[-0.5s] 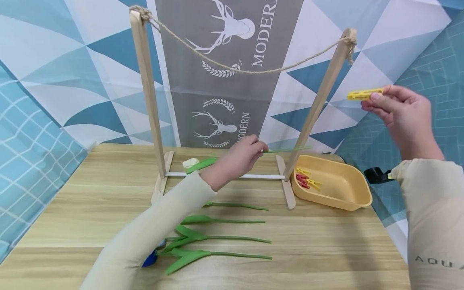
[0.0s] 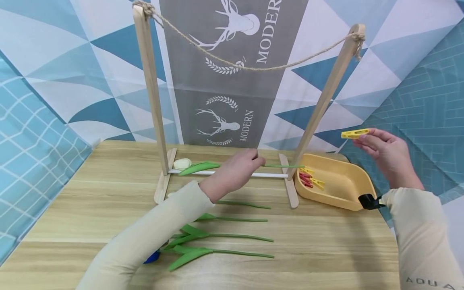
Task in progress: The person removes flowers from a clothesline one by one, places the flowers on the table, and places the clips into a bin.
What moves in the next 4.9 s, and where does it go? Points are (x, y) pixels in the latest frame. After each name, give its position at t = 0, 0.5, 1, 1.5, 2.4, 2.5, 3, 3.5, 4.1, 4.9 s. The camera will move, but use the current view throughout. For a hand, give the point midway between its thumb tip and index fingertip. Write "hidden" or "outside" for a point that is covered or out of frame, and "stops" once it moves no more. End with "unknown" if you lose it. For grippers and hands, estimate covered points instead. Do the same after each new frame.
white tulip with green stem: (236, 167) (223, 175) (219, 180) (217, 181) (216, 184) (216, 184) (216, 186) stops
yellow clothespin: (355, 134) (343, 158) (339, 166) (333, 170) (328, 175) (327, 175) (324, 176) (323, 177) stops
left hand: (254, 166) (245, 179) (242, 182) (241, 184) (239, 187) stops
right hand: (361, 135) (349, 158) (343, 167) (336, 171) (334, 176) (333, 176) (330, 176) (327, 178) stops

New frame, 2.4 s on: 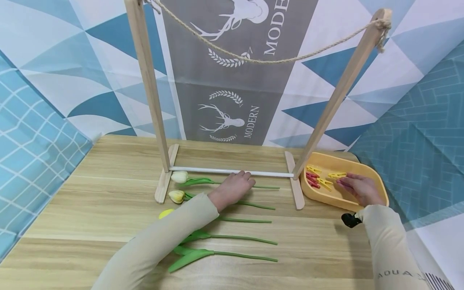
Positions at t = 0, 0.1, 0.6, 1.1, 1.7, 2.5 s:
right hand: (343, 177) (343, 177) (340, 177) (336, 179) stops

